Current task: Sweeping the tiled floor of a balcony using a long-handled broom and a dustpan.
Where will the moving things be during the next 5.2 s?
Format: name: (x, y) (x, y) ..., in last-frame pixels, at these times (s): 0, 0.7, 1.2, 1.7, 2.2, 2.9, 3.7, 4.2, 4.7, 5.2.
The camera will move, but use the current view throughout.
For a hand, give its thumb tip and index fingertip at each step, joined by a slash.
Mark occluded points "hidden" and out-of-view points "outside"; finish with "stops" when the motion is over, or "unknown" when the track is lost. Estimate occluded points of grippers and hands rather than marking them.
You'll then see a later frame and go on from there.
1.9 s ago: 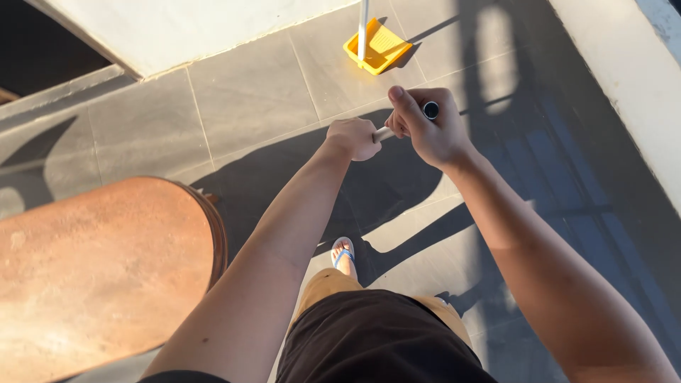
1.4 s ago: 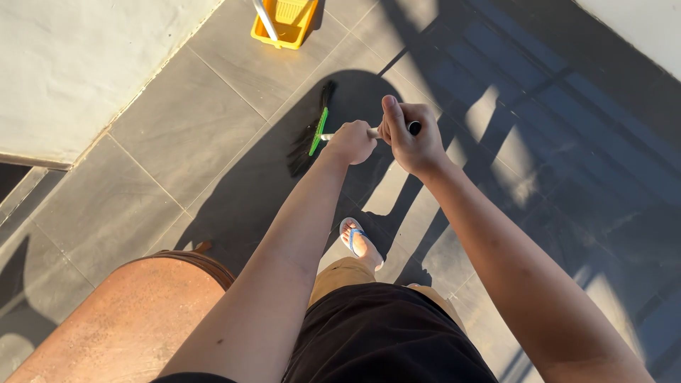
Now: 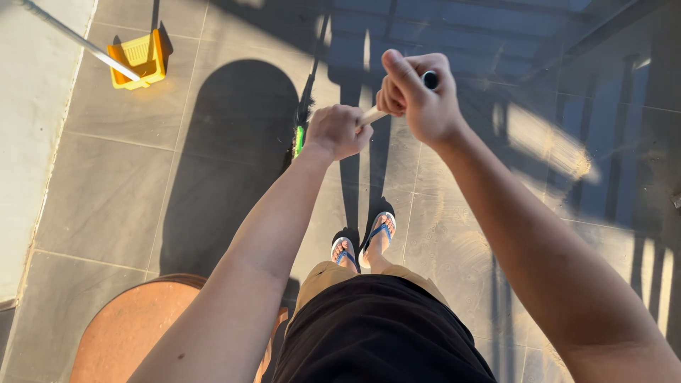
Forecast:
long-handled broom with green head: (370, 116) (421, 153) (631, 159) (554, 196) (446, 274) outside outside outside (648, 370) outside
left hand: (368, 128)/(357, 131) (418, 160)/(406, 163) (603, 165)/(580, 167) (529, 191)/(508, 192) (429, 264)/(418, 259) outside (567, 353)/(545, 341) outside (607, 328)/(587, 325) outside/(653, 299)
right hand: (393, 52)/(408, 103) (440, 113)/(456, 155) outside (646, 162)/(645, 203) (490, 273)/(499, 295) outside outside outside outside outside

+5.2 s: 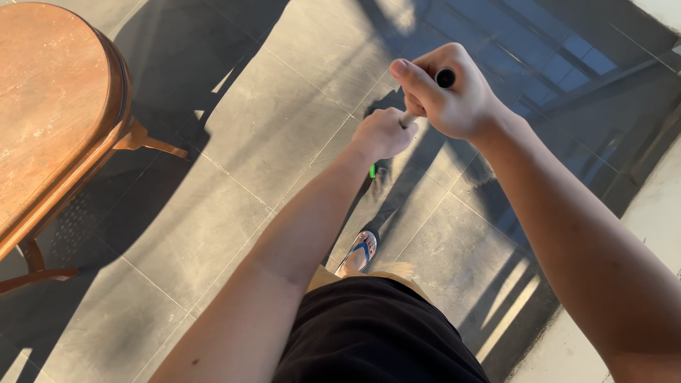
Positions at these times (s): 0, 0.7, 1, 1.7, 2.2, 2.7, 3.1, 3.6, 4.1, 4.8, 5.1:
long-handled broom with green head: (406, 119) (308, 228) (295, 298) outside outside outside outside outside outside outside outside
left hand: (415, 127)/(407, 132) (317, 219)/(306, 214) (309, 277)/(301, 269) (375, 360)/(367, 346) outside outside outside outside outside outside outside
right hand: (393, 69)/(434, 107) (291, 212)/(320, 253) (273, 317)/(298, 350) outside outside outside outside outside outside outside outside

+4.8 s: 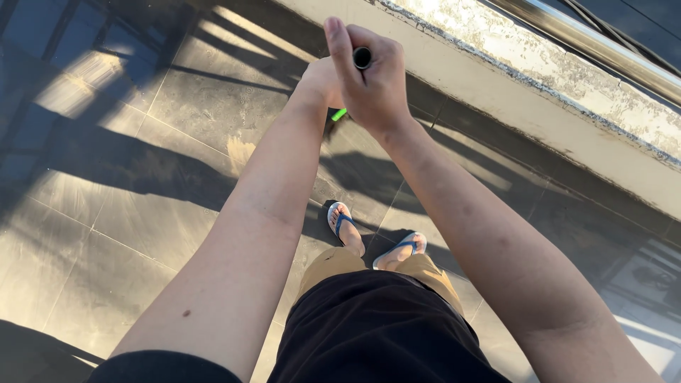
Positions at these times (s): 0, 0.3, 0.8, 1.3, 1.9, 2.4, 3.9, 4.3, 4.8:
long-handled broom with green head: (339, 114) (362, 87) (529, 34) (571, 46) outside outside outside outside outside
left hand: (361, 91)/(360, 81) (380, 68)/(376, 68) (539, 18)/(519, 28) (572, 40)/(554, 39) outside outside outside outside outside
right hand: (333, 22)/(348, 59) outside outside outside outside outside outside outside outside

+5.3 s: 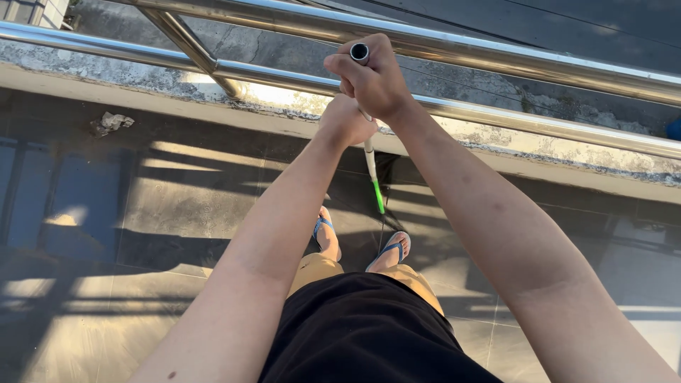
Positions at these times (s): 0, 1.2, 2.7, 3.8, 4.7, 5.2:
long-handled broom with green head: (368, 147) (292, 133) (298, 166) (36, 77) (53, 68) outside
left hand: (370, 124)/(369, 114) (300, 118)/(300, 107) (281, 137)/(298, 135) (100, 88)/(99, 88) (120, 83)/(120, 82) (5, 76)/(11, 78)
right hand: (329, 60)/(350, 86) (195, 48)/(226, 76) (178, 68)/(187, 85) outside outside outside

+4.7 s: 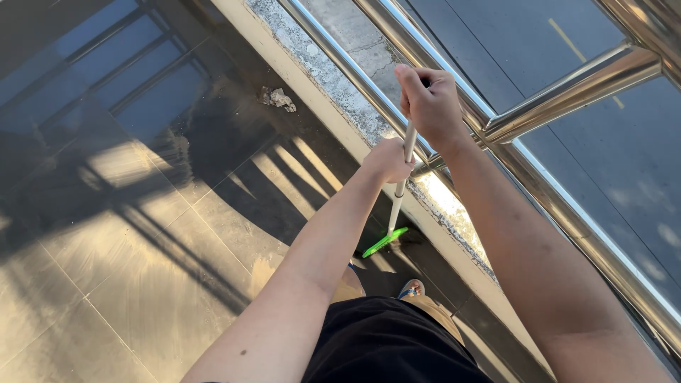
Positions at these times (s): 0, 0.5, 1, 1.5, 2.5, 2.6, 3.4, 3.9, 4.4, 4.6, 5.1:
long-handled broom with green head: (409, 149) (361, 115) (293, 111) (265, 303) (251, 350) (233, 317) (238, 333) (189, 247) outside outside outside
left hand: (412, 164)/(409, 161) (366, 124)/(363, 123) (303, 125)/(305, 135) (263, 278)/(271, 284) (258, 323)/(269, 324) (245, 290)/(259, 291) (249, 314)/(254, 321) (208, 227)/(215, 232) outside outside outside
right hand: (399, 65)/(406, 101) (352, 9)/(356, 58) outside/(286, 39) (183, 315)/(249, 293) outside/(235, 382) outside/(212, 347) (181, 357)/(226, 332) (77, 280)/(158, 252) outside outside outside

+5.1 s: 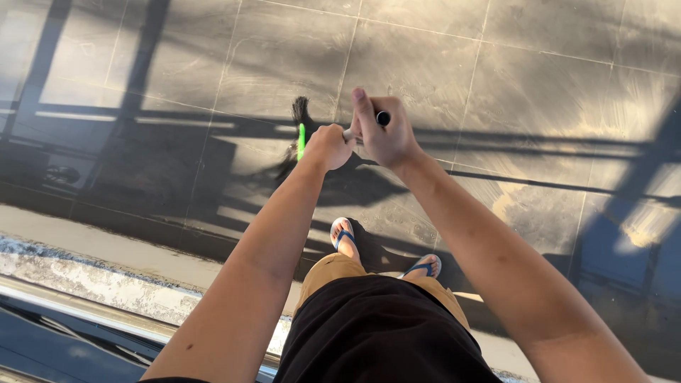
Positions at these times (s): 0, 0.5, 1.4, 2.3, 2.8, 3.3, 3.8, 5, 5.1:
long-handled broom with green head: (349, 135) (580, 201) (456, 211) (331, 202) (309, 197) (358, 135) (103, 121) (25, 137) (32, 122)
left hand: (354, 141)/(341, 143) (567, 201)/(550, 204) (443, 203)/(424, 208) (341, 192)/(327, 199) (324, 193)/(318, 195) (379, 132)/(360, 140) (143, 124)/(144, 125) (72, 133)/(89, 153) (82, 124)/(93, 134)
right hand: (355, 92)/(363, 134) (663, 160)/(624, 206) (509, 191)/(498, 223) (316, 167)/(342, 203) (276, 169)/(307, 202) (307, 85)/(351, 123) outside/(61, 111) outside outside

